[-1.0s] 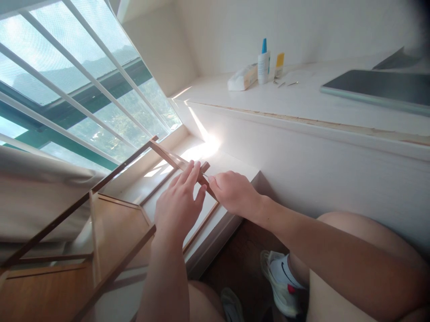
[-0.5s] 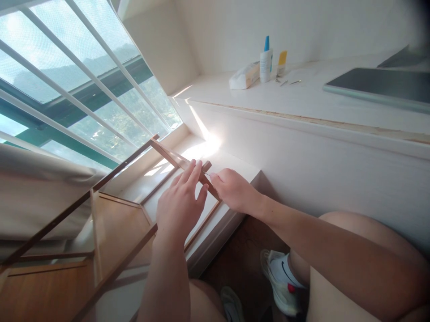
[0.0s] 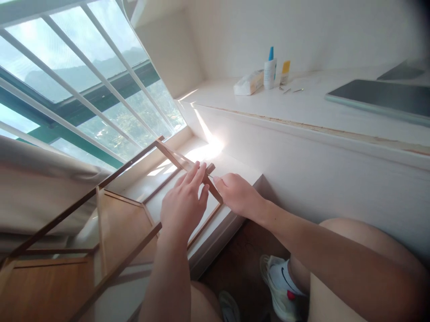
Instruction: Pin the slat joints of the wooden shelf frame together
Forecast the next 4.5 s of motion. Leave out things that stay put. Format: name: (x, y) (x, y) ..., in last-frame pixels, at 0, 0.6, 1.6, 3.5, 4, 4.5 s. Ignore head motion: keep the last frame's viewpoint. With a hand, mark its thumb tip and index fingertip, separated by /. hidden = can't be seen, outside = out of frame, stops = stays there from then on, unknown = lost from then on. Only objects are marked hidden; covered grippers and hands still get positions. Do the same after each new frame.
wooden shelf frame: (126, 229) (103, 246) (137, 239) (62, 255) (32, 260) (45, 248)
small metal hex key: (212, 178) (224, 181) (255, 273) hidden (257, 300) (254, 305)
left hand: (205, 184)/(207, 163) (199, 185)/(205, 169) (199, 255)/(194, 247) (152, 244)/(153, 231) (124, 229)/(126, 223) (96, 207)/(99, 202)
right hand: (213, 177)/(222, 195) (227, 182)/(238, 201) (255, 268)/(270, 282) unknown

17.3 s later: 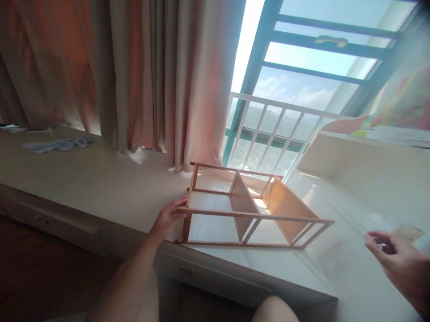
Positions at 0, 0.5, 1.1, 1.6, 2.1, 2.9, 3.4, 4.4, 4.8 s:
small metal hex key: (363, 232) (262, 262) (209, 228) (204, 230) (202, 228) (201, 227) (201, 226) hidden hidden
left hand: (186, 212)/(186, 198) (197, 223)/(199, 211) (198, 221)/(200, 210) stops
right hand: (354, 240)/(361, 241) (254, 254)/(257, 258) (206, 224)/(207, 225) (201, 228)/(197, 226) (198, 227)/(196, 223) (197, 222)/(198, 225) (197, 219)/(197, 226) (199, 219)/(199, 230) (197, 218)/(197, 225)

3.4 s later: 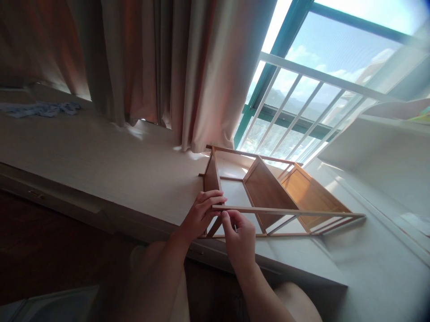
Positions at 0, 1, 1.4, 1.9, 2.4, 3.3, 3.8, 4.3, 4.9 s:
wooden shelf frame: (266, 197) (266, 197) (266, 196) (266, 195) (266, 195) (264, 196) (261, 189) (266, 189) (279, 197)
left hand: (220, 212)/(226, 200) (220, 211)/(226, 200) (220, 210)/(226, 200) (220, 211)/(225, 199) (220, 209)/(225, 200) (217, 207)/(222, 198) (225, 217)/(231, 205) (232, 235)/(242, 222) (248, 253)/(259, 239)
right hand: (224, 213)/(221, 220) (225, 213)/(224, 224) (224, 212)/(221, 218) (222, 214)/(222, 221) (226, 212)/(223, 221) (304, 219)/(304, 206) (294, 204)/(294, 191) (301, 207)/(297, 193) (316, 258)/(306, 241)

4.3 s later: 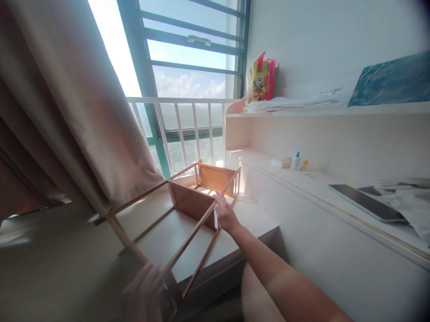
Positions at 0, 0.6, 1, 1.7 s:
wooden shelf frame: (193, 206) (197, 210) (201, 212) (207, 211)
left hand: (158, 286)/(157, 267) (175, 291)/(174, 271) (185, 287)/(182, 269) (208, 284)/(202, 265)
right hand: (216, 205)/(212, 194) (243, 234)/(236, 225) (259, 264)/(249, 257) (266, 269)/(258, 266)

